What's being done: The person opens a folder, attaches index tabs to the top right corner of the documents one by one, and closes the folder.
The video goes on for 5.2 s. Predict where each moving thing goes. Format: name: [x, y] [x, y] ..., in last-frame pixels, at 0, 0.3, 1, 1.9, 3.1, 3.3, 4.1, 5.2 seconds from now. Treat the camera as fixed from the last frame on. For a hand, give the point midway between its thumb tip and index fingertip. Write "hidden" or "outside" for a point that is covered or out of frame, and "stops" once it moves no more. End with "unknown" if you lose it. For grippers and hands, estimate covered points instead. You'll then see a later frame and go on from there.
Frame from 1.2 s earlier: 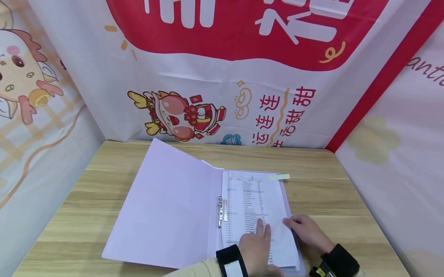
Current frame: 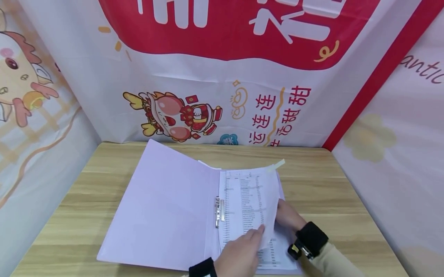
printed sheet with a tab: [250, 212] [244, 202] [208, 208] [194, 213] stops
left hand: [259, 240] [245, 235] [198, 242] [169, 245] [178, 242] [194, 238] [239, 239] [240, 247]

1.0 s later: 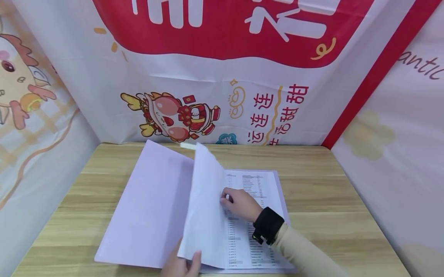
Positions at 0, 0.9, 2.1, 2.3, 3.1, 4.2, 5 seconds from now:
printed sheet with a tab: [206, 208] [192, 213] stops
left hand: [196, 242] [167, 246] [176, 242] [192, 238] [237, 239] [238, 246] unknown
right hand: [217, 201] [209, 210] [215, 205] [223, 205] [266, 241] outside outside

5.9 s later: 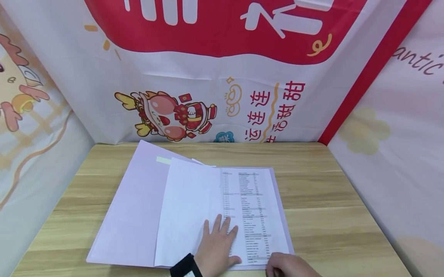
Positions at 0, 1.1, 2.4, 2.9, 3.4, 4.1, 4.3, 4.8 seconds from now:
pale yellow index tab pad: hidden [255, 218] [249, 217] [249, 215] [249, 214] [242, 216] [243, 217] [244, 219]
left hand: [237, 244] [242, 212] [239, 214] [238, 213] [239, 211] [247, 218] [246, 219] [243, 221]
right hand: outside [261, 221] [253, 215] [254, 213] [253, 211] [247, 215] [250, 215] [256, 215]

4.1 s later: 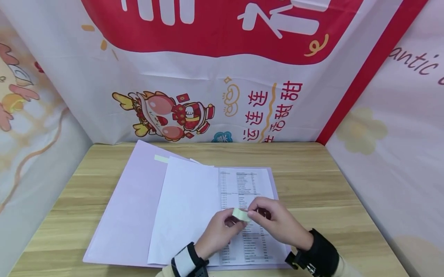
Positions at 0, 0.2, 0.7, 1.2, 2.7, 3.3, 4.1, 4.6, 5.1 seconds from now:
pale yellow index tab pad: [239, 215] [240, 217] [242, 219] [241, 218] [244, 239] [259, 271] hidden hidden hidden
single pale yellow index tab: hidden hidden [249, 217] [249, 216] [260, 209] [263, 212] [261, 215] [261, 215] [264, 207]
left hand: [245, 217] [244, 219] [241, 221] [239, 221] [250, 240] [263, 276] outside outside [258, 269]
right hand: [244, 214] [247, 215] [253, 215] [255, 214] [267, 208] [271, 210] [268, 213] [268, 214] [271, 205]

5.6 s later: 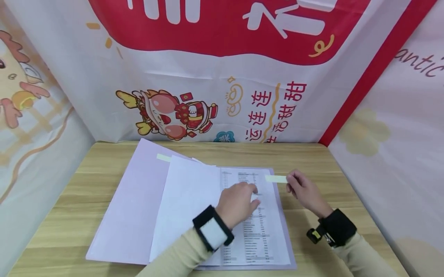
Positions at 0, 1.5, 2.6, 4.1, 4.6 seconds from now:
single pale yellow index tab: [276, 179] [271, 173] [270, 174] [264, 173] [265, 174]
left hand: [256, 199] [259, 185] stops
right hand: [283, 180] [275, 172] [274, 173] [263, 177] [265, 177]

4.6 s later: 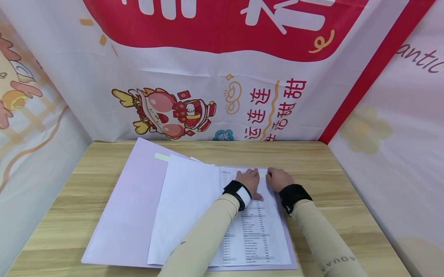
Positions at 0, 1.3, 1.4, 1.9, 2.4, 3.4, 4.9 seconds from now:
right hand: [265, 176] [265, 174] [267, 174] [262, 175] [265, 176] [269, 176] [276, 185]

